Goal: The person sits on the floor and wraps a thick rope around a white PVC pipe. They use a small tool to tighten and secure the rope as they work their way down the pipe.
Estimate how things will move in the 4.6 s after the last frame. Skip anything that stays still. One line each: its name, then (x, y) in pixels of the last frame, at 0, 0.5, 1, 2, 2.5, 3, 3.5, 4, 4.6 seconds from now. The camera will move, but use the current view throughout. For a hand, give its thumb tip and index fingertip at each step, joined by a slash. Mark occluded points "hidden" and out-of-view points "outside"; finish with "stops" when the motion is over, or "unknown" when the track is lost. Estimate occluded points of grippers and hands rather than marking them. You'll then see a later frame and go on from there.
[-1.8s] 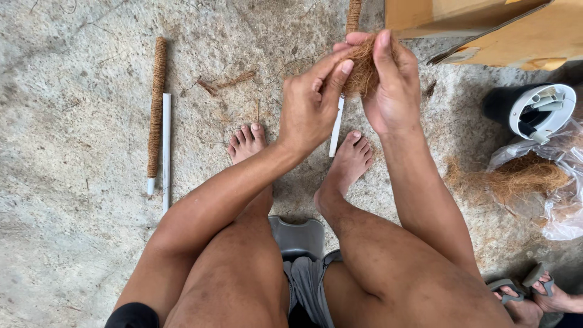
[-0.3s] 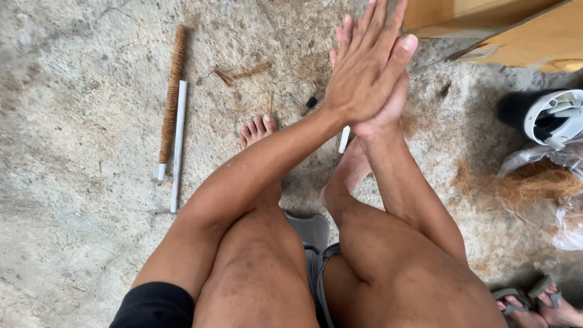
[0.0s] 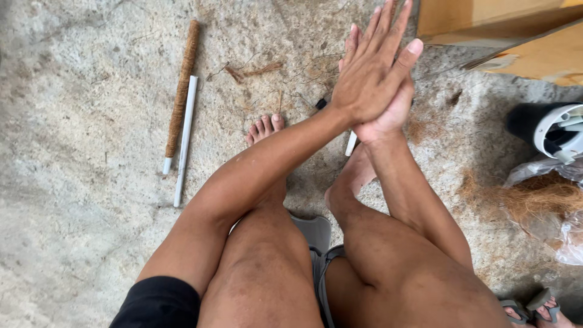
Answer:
clump of brown coconut fiber: hidden hidden (391, 64) (369, 21) (357, 56) (361, 61) (369, 59) (359, 66) (362, 65)
left hand: (415, 52)/(407, 3) (422, 35)/outside (392, 50)/(389, 28) (371, 62)/(372, 33) (357, 42)/(365, 8) (357, 53)/(364, 23) (368, 54)/(381, 39) (365, 64)/(376, 41) (352, 57)/(373, 54)
right hand: (416, 51)/(383, 19) (435, 47)/(394, 10) (454, 24)/(394, 26) (373, 45)/(366, 23) (372, 55)/(356, 43) (375, 54)/(359, 41) (377, 33)/(381, 42) (389, 32)/outside (406, 10)/outside

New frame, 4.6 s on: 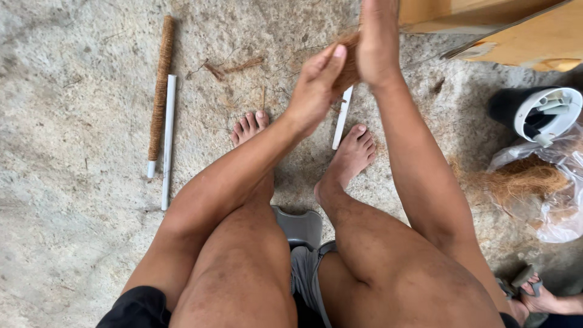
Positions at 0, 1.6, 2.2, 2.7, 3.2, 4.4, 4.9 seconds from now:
clump of brown coconut fiber: (347, 62) (244, 53) (271, 45) (256, 34) stops
small spool of black thread: hidden (394, 105) (424, 97) (445, 77) (458, 90) (440, 143) (550, 150)
left hand: (339, 53)/(360, 49) (221, 45)/(234, 42) (262, 31)/(255, 28) (408, 92)/(409, 89) (404, 121)/(408, 125) (357, 67)/(333, 20) (327, 80)/(324, 73)
right hand: (391, 4)/outside (381, 110)/(378, 109) (411, 102)/(415, 97) (443, 94)/(430, 90) (447, 109)/(439, 111) (460, 156)/(435, 156) (552, 166)/(512, 159)

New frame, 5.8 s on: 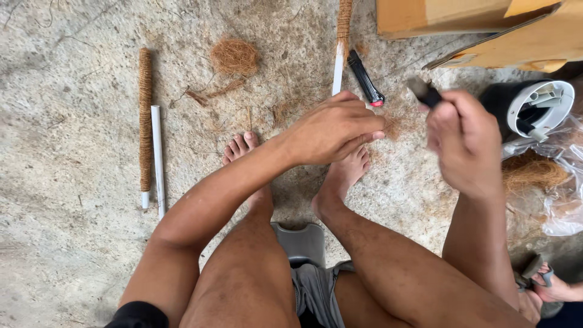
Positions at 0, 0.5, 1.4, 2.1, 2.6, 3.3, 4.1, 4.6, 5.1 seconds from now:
small spool of black thread: (426, 94) (367, 145) (360, 100) (397, 89) (426, 96) (419, 122) (471, 194) outside outside
long white PVC pipe wrapped in coconut fiber: (343, 38) (343, 38) (343, 38) (343, 38) (328, 43) (254, 38) (216, 25) (152, 115) (182, 45)
left hand: (381, 134)/(376, 136) (375, 113)/(372, 113) (353, 73)/(340, 87) (330, 56)/(328, 52) (342, 41)/(346, 52) (289, 94)/(284, 98) (254, 70)/(257, 92) (233, 97)/(219, 117) (256, 50)/(237, 74)
right hand: (416, 118)/(409, 121) (392, 144)/(387, 149) (370, 115)/(369, 125) (370, 85)/(372, 71) (402, 77)/(402, 78) (394, 104)/(391, 127) (435, 175)/(432, 200) outside/(557, 240) outside

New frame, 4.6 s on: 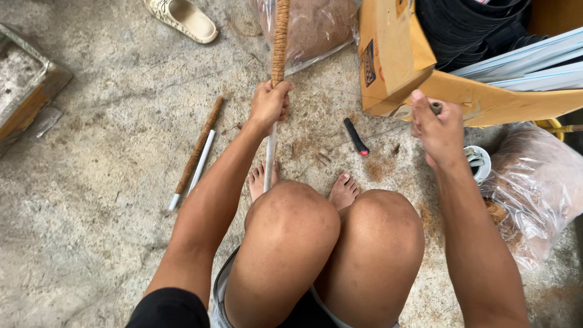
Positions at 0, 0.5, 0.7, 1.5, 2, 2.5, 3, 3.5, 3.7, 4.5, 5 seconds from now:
clump of brown coconut fiber: (273, 106) (273, 106) (273, 106) (273, 106) (273, 108) (302, 107) (313, 112) (316, 110) stops
small spool of black thread: (435, 108) (457, 117) (443, 97) (353, 102) (350, 106) (342, 87) (337, 88) (335, 92) (336, 92) stops
long white PVC pipe wrapped in coconut fiber: (279, 56) (289, 51) (301, 63) (343, 86) (341, 89) (323, 86) (319, 87) stops
left hand: (290, 87)/(281, 94) (302, 78)/(291, 85) (314, 83)/(313, 94) (268, 105)/(255, 108) (273, 107)/(265, 110) (296, 105)/(291, 105) (312, 112)/(320, 112) (315, 109)/(320, 109) (317, 109)/(320, 109) (323, 108)/(321, 107) (326, 111)/(322, 111)
right hand: (417, 95)/(424, 124) (441, 98)/(443, 129) (429, 78)/(422, 104) (337, 100)/(339, 111) (333, 104)/(333, 112) (325, 83)/(325, 96) (324, 85)/(323, 96) (320, 86)/(326, 100) (322, 85)/(328, 99) (320, 79)/(321, 90) (322, 79)/(323, 93)

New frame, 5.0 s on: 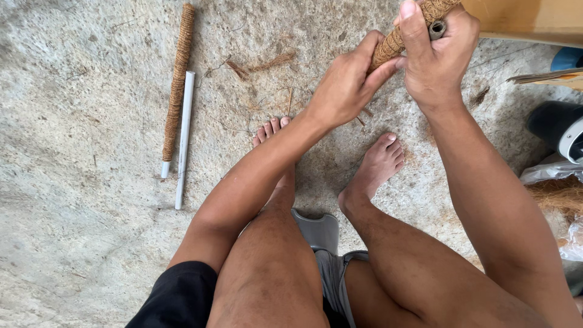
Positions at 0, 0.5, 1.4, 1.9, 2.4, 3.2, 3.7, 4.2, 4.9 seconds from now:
clump of brown coconut fiber: (379, 56) (365, 60) (374, 60) hidden hidden hidden hidden hidden hidden
small spool of black thread: (437, 29) (427, 31) (431, 28) (432, 29) (516, 23) outside (438, 271) hidden hidden
long white PVC pipe wrapped in coconut fiber: (397, 39) (391, 42) (392, 39) (393, 40) (349, 26) (307, 23) (462, 78) outside outside
left hand: (396, 66)/(387, 52) (371, 63)/(381, 35) (387, 59)/(385, 51) (397, 62)/(390, 35) (361, 38)/(361, 45) (331, 40)/(321, 50) unknown
right hand: (410, 9)/(400, 31) (401, 13)/(394, 30) (405, 13)/(397, 28) (395, 17)/(414, 43) outside/(466, 29) outside (421, 252)/(429, 246) outside outside

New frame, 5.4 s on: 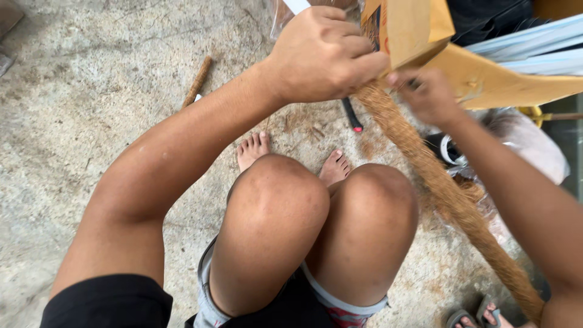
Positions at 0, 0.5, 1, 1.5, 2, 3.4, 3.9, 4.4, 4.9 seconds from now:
small spool of black thread: (414, 84) (425, 98) (368, 99) (346, 84) (343, 85) hidden hidden (498, 54) (369, 69)
long white PVC pipe wrapped in coconut fiber: (426, 164) outside (289, 44) (263, 53) (259, 56) hidden (455, 167) (423, 183) (379, 146)
left hand: (366, 69)/(364, 62) (341, 19)/(331, 34) (296, 53)/(289, 70) (273, 49)/(267, 70) (269, 52)/(265, 71) unknown
right hand: (394, 84)/(399, 95) (404, 83)/(406, 107) (351, 88)/(360, 112) (328, 74)/(342, 97) (324, 76)/(341, 96) (365, 35)/(405, 43) (469, 20)/(486, 40) (463, 43)/(482, 78) (347, 65)/(350, 68)

